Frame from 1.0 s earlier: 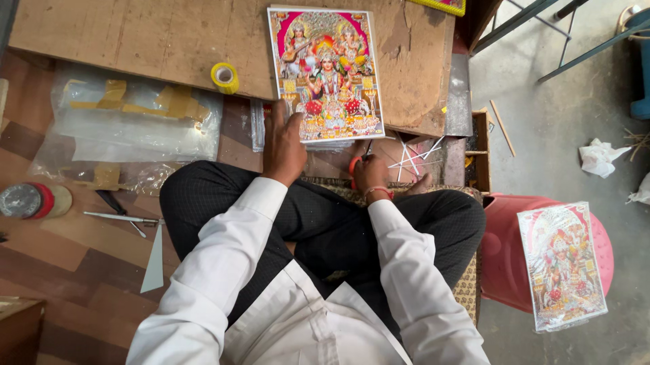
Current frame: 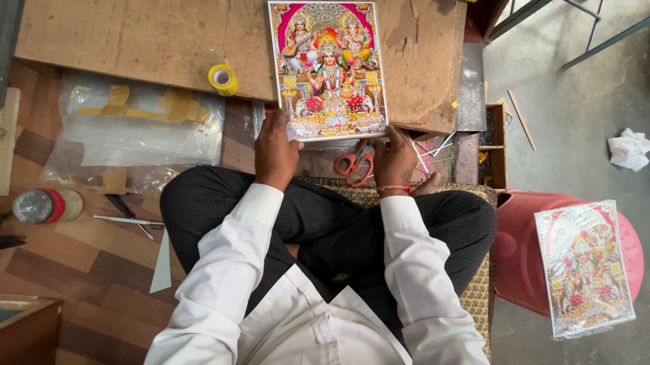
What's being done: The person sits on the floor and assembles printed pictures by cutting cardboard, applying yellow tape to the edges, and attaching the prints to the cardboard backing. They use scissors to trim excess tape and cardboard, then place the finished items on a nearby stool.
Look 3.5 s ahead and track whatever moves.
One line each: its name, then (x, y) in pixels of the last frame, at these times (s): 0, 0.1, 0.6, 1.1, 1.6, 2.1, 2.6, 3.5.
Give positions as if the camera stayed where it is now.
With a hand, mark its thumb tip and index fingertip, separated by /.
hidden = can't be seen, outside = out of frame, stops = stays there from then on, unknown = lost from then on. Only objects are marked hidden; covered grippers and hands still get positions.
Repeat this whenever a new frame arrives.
white-edged deity picture board: (328, 71) (327, 70) (330, 69) (329, 58) stops
left hand: (299, 142)/(284, 108) (300, 144)/(286, 108) (303, 140)/(288, 108) (302, 122)/(286, 97) (146, 173)/(146, 167) (173, 106)/(165, 88) (149, 85)/(145, 73) (63, 281)/(60, 267)
right hand: (377, 140)/(388, 126) (376, 140)/(387, 124) (379, 138)/(384, 124) (377, 127)/(386, 116) (385, 121)/(406, 105) (398, 128)/(414, 115) (384, 134)/(395, 117) (344, 145)/(357, 117)

